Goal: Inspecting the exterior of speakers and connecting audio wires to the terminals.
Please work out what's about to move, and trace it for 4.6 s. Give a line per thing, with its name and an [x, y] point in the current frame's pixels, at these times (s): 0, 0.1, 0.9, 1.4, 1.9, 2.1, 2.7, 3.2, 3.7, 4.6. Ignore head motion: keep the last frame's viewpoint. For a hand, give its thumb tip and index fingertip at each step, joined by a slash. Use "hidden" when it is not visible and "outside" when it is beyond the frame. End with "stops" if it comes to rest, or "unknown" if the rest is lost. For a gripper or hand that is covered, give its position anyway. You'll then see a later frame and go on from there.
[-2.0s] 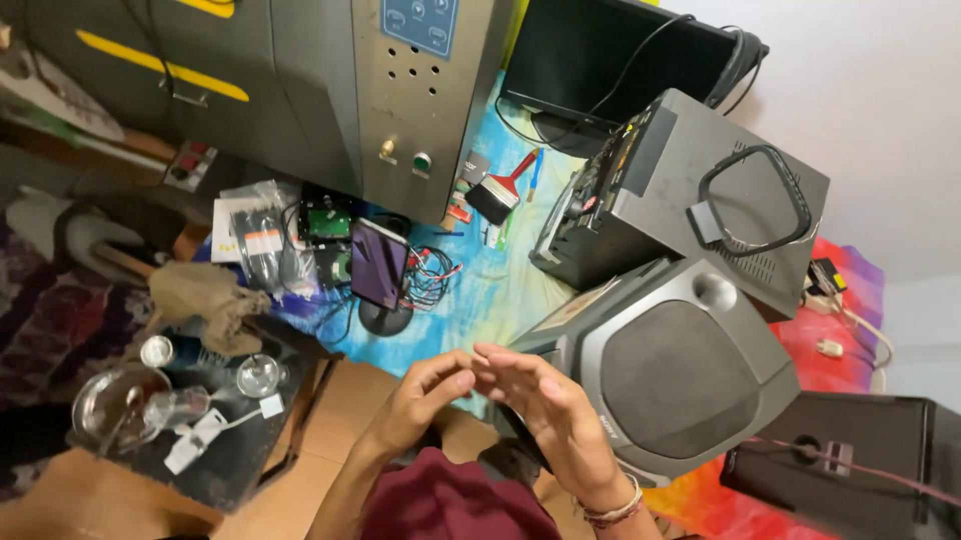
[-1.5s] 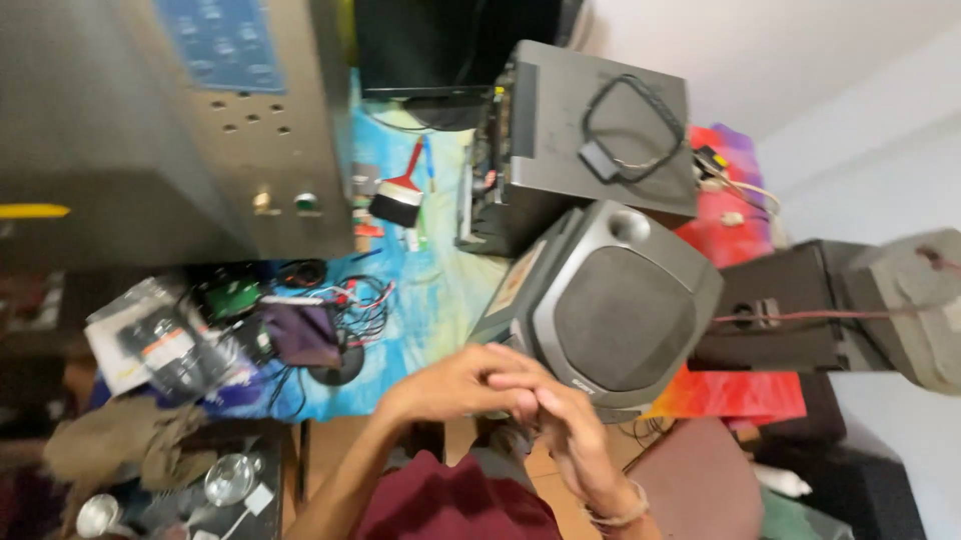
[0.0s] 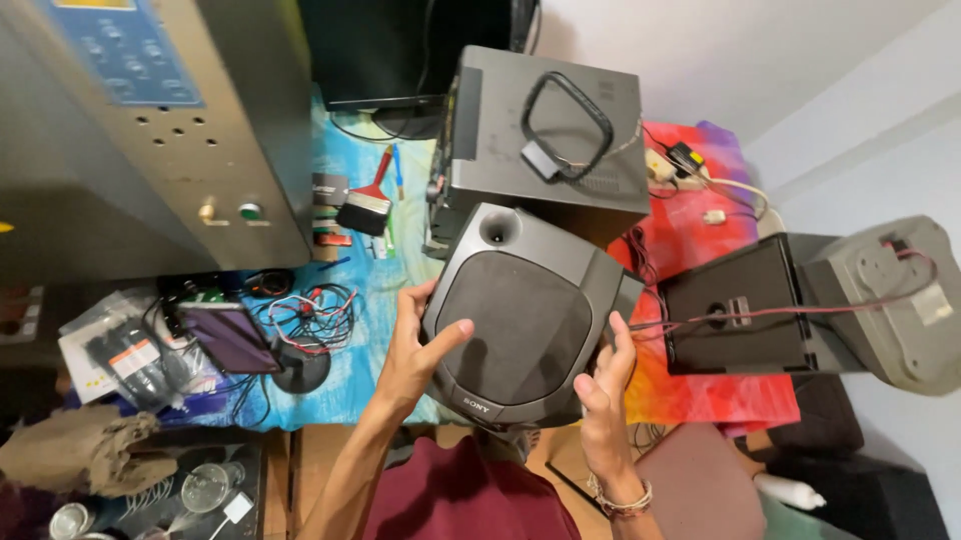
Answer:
silver-grey Sony speaker: [522, 320] [534, 318] [457, 312] stops
silver-grey Sony speaker: [893, 305] [893, 305] [893, 305] [915, 330] outside outside [927, 312] [916, 312] [859, 323] [847, 324]
black speaker cabinet: [736, 307] [736, 307] [736, 307] [736, 307] [736, 307] [736, 307] hidden hidden [781, 386] hidden
left hand: [464, 330]/[442, 286] [491, 336]/[459, 282] [733, 345]/[717, 352] [950, 291]/[908, 274] outside outside/[942, 221] [958, 325]/[945, 260] [927, 340]/[908, 277] [766, 314]/[753, 310] [756, 261]/[740, 254]
right hand: [583, 382]/[614, 317] [597, 384]/[640, 319] [815, 387]/[803, 367] outside outside outside outside outside outside/[950, 284] [960, 309]/[920, 294]

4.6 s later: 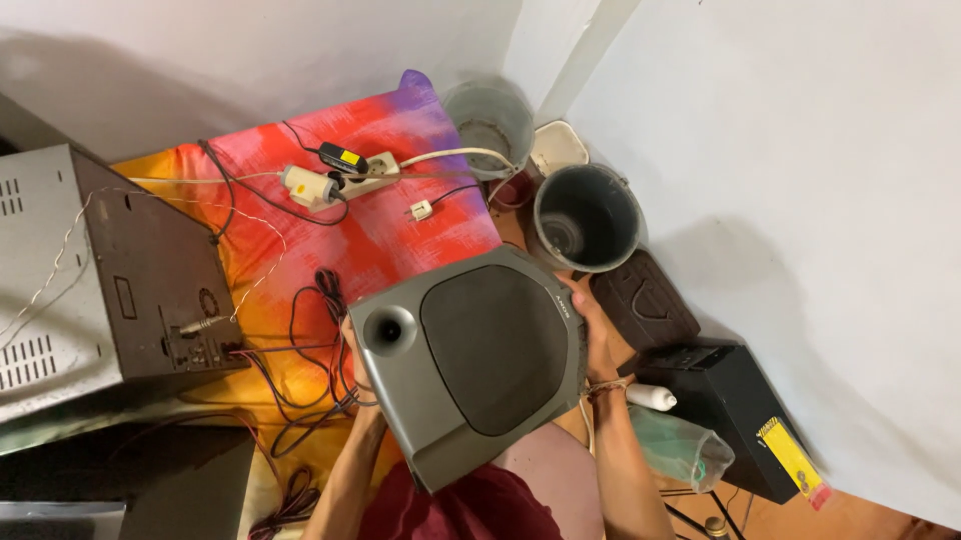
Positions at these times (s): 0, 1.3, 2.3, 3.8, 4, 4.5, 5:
silver-grey Sony speaker: [473, 357] [544, 342] [555, 322] [527, 335] stops
black speaker cabinet: hidden [402, 350] hidden [447, 360] stops
red and black speaker wire: [338, 353] [338, 353] [338, 353] [338, 353] [338, 353] [381, 317] [352, 284]
left hand: [363, 307]/[363, 289] [499, 261]/[513, 216] [545, 260]/[552, 254] [337, 387]/[344, 375] [314, 391]/[324, 383] [390, 347]/[387, 332] [337, 322]/[330, 292]
right hand: [574, 297]/[547, 278] [637, 423]/[634, 389] [627, 423]/[633, 403] [328, 464]/[313, 438] [310, 497]/[289, 458] [357, 507]/[368, 462] [322, 492]/[327, 448]

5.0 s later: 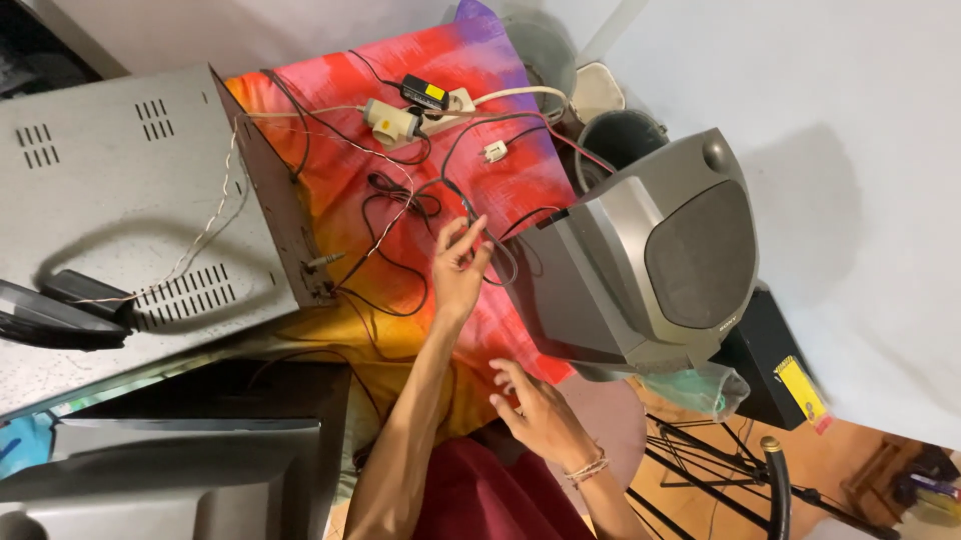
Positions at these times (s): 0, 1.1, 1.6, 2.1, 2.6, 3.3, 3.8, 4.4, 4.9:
red and black speaker wire: [473, 218] [454, 238] stops
bundled dark speaker wire: hidden [410, 427] [423, 425] [426, 385] [429, 418] [322, 503] outside hidden hidden
left hand: [488, 249]/[483, 220] [412, 430]/[404, 425] [423, 467]/[420, 453] [428, 430]/[421, 417] [430, 450]/[416, 412] outside outside outside outside
right hand: [498, 403]/[496, 365] [438, 418]/[428, 402] [446, 450]/[438, 426] [444, 459]/[450, 419] [444, 452]/[447, 412] [266, 533]/[259, 526] outside outside outside

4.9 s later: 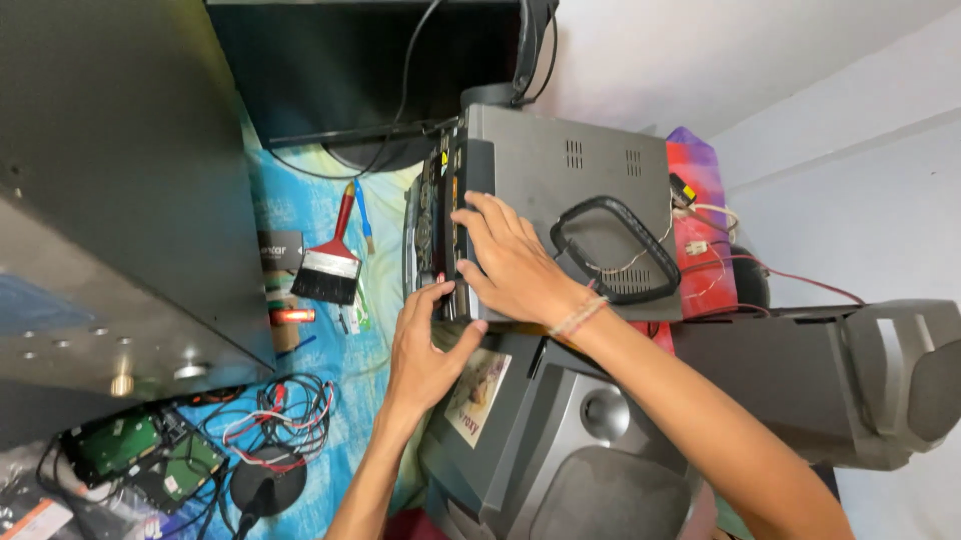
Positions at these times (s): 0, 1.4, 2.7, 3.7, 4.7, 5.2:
black stereo volume knob: [438, 285] [434, 275] [433, 273] [437, 269] [435, 272] [419, 277]
left hand: [482, 321]/[455, 282] [433, 277]/[428, 258] [437, 272]/[429, 259] [441, 272]/[432, 258] [439, 285]/[428, 259] [422, 289]/[412, 263]
right hand: [465, 261]/[458, 216] [471, 108]/[475, 98] [467, 105]/[474, 99] [465, 101]/[469, 98] [459, 101]/[467, 97] [461, 104]/[467, 107]

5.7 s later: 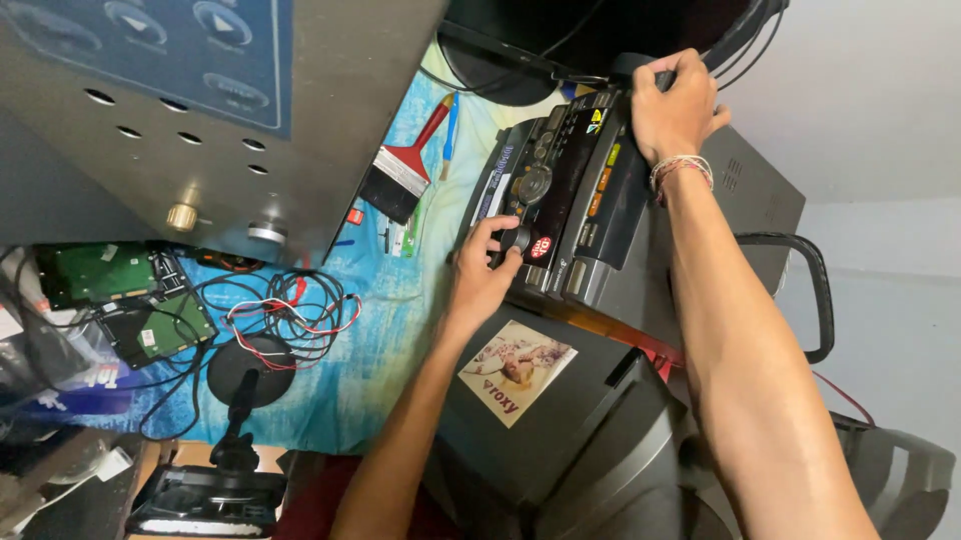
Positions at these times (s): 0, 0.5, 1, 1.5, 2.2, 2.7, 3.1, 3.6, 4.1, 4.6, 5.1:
left hand: [514, 255]/[513, 223] [519, 252]/[511, 225] [528, 236]/[518, 221] [526, 245]/[524, 219] [522, 252]/[529, 222] [519, 238]/[519, 218] [481, 255]/[496, 236] [490, 256]/[498, 227] [506, 245]/[497, 221] [501, 252]/[493, 228] [500, 257]/[492, 232]

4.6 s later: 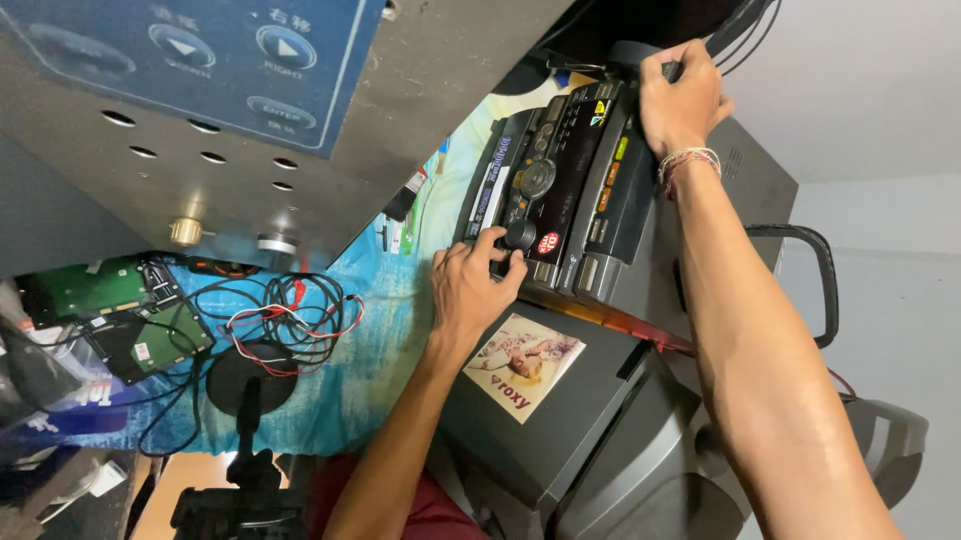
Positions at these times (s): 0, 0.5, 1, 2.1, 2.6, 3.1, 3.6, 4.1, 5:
right hand: [656, 66]/[657, 71] [653, 71]/[657, 77] [650, 68]/[655, 73] [639, 72]/[642, 78] [637, 76]/[641, 82] [636, 77]/[640, 83] stops

